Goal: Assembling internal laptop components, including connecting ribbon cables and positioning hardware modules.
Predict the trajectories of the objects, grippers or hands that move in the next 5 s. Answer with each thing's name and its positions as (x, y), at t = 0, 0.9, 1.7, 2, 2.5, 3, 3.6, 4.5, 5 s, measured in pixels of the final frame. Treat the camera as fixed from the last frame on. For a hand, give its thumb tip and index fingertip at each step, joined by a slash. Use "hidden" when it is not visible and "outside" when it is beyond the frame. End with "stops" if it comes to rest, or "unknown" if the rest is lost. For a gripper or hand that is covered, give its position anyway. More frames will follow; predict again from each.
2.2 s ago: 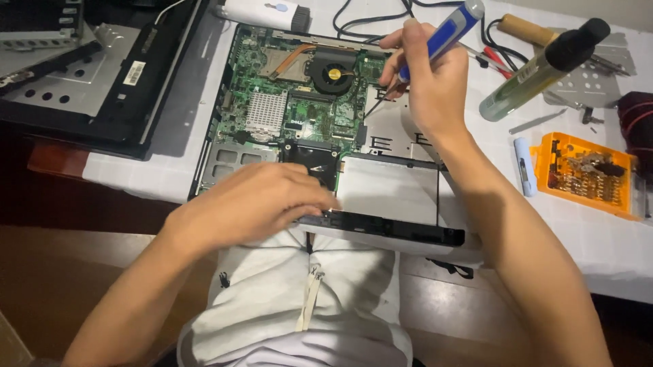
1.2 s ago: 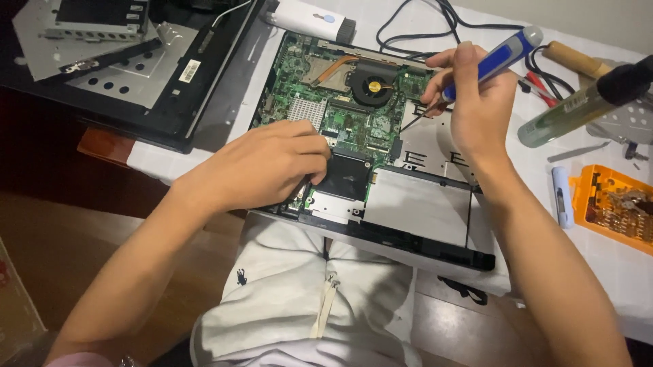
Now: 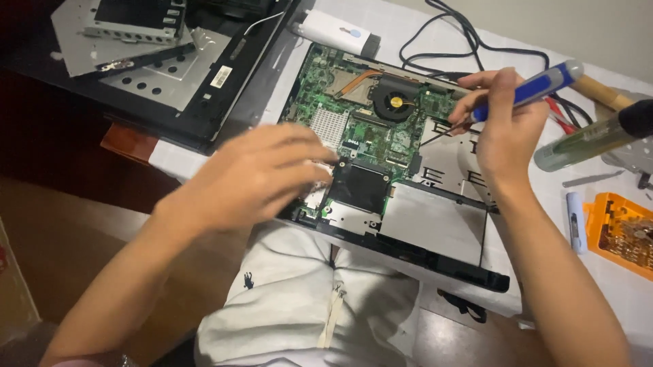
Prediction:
blue and grey screwdriver: (515, 99) (510, 99) (502, 100) (505, 101) (510, 98) (418, 141) (421, 134) (416, 151) (417, 152)
metal hard drive caddy: (138, 15) (138, 15) (129, 25) (125, 26) (272, 84) (352, 165) (358, 174) (364, 192) (364, 193)
left hand: (311, 186)/(329, 181) (178, 69)/(168, 24) (149, 69)/outside (133, 71)/outside (279, 140)/(245, 39) (342, 148)/(349, 100) (344, 156)/(351, 117) (350, 184)/(358, 149) (336, 163)/(353, 149)
right hand: (508, 67)/(464, 86) (502, 72)/(460, 89) (490, 75)/(454, 90) (499, 66)/(456, 89) (507, 63)/(463, 86) (385, 152)/(386, 174) (387, 144)/(392, 168) (389, 167)/(390, 171) (389, 172)/(389, 171)

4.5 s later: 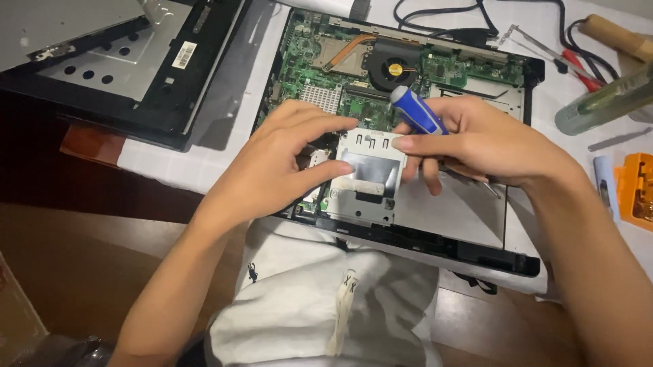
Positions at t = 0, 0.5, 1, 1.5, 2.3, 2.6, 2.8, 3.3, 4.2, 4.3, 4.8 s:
blue and grey screwdriver: (426, 122) (426, 123) (427, 123) (418, 130) (420, 130) (419, 128) (418, 129) (412, 131) stops
left hand: (351, 168)/(357, 125) (333, 144)/(351, 126) (337, 146)/(343, 137) (326, 135)/(337, 133) (310, 149)/(337, 139) (334, 144)/(337, 143) (329, 142)/(332, 143) (333, 140)/(339, 147) (324, 134)/(327, 111) (321, 131)/(327, 114) (320, 161)/(341, 142)
right hand: (395, 144)/(396, 149) (396, 150)/(395, 149) (396, 150)/(393, 145) (384, 153)/(389, 154) (391, 157)/(393, 156) (389, 153)/(392, 153) (388, 154)/(391, 151) (378, 154)/(394, 161) (380, 154)/(396, 160) (379, 155)/(398, 164) (378, 154)/(398, 166)

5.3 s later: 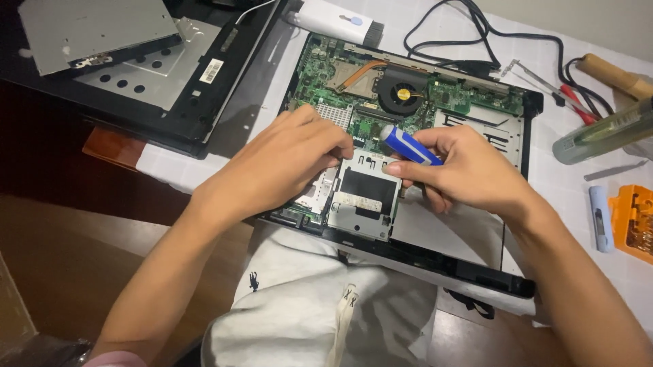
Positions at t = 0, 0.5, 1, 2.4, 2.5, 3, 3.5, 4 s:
blue and grey screwdriver: (417, 151) (417, 150) (420, 150) (424, 141) (424, 142) (424, 143) (427, 140) (423, 146)
left hand: (331, 159)/(340, 159) (300, 153)/(344, 155) (334, 165)/(341, 162) (333, 160)/(349, 144) stops
right hand: (383, 173)/(409, 187) (385, 171)/(401, 181) (387, 171)/(402, 177) (390, 157)/(392, 162) (391, 158)/(394, 164) (392, 162)/(390, 167) stops

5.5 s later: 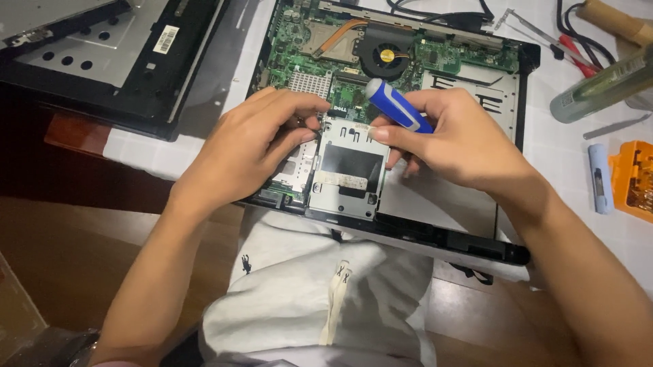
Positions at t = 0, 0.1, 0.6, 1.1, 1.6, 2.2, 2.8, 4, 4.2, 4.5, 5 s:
blue and grey screwdriver: (404, 111) (401, 112) (401, 118) (398, 120) (399, 121) (416, 94) (448, 64) (469, 40) (576, 84) outside outside
metal hard drive caddy: (349, 168) (348, 168) (350, 170) (348, 172) (348, 175) (352, 177) (352, 176) (368, 157) (356, 168) (358, 171) (341, 174)
left hand: (313, 133)/(325, 112) (312, 134)/(325, 111) (315, 134)/(322, 124) (318, 131)/(322, 130) (330, 206)/(344, 131) (354, 216)/(357, 143) (356, 216)/(355, 146) (379, 185)/(387, 140) (363, 193)/(379, 148) (358, 201)/(377, 155) (340, 176)/(350, 154)
right hand: (370, 133)/(373, 136) (369, 132)/(372, 136) (369, 139)/(374, 138) (365, 141)/(375, 141) (366, 144)/(373, 141) (384, 112)/(379, 117) (409, 67)/(405, 79) (448, 24)/(407, 55) (541, 95)/(507, 119) outside outside

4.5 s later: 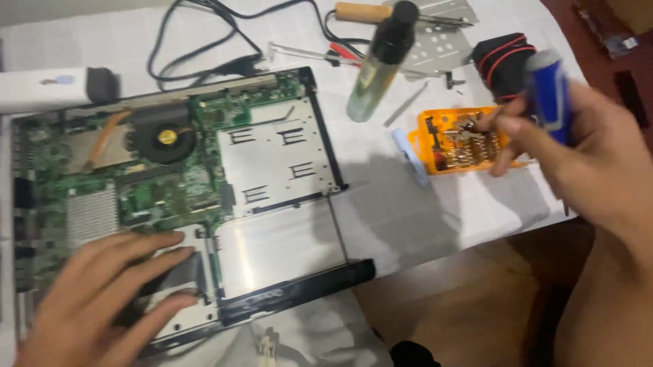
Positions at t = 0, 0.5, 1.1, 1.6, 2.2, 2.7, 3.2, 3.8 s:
blue and grey screwdriver: (552, 107) (482, 122) (457, 119) (468, 113) (452, 118) (409, 131) (432, 114) (421, 132)
metal hard drive caddy: (175, 282) (178, 279) (181, 278) (163, 272) (168, 274) (181, 284) stops
left hand: (192, 310)/(189, 254) (178, 281)/(180, 251) (182, 282)/(185, 252) (165, 276)/(171, 246) (172, 278)/(178, 247) (186, 280)/(188, 250) (182, 286)/(189, 254) (184, 288)/(188, 252)
right hand: (501, 122)/(511, 114) (465, 137)/(475, 136) (454, 138)/(470, 136) (460, 129)/(476, 133) (461, 134)/(476, 131) (466, 131)/(442, 130) (441, 136)/(460, 128) (461, 145)/(452, 140)

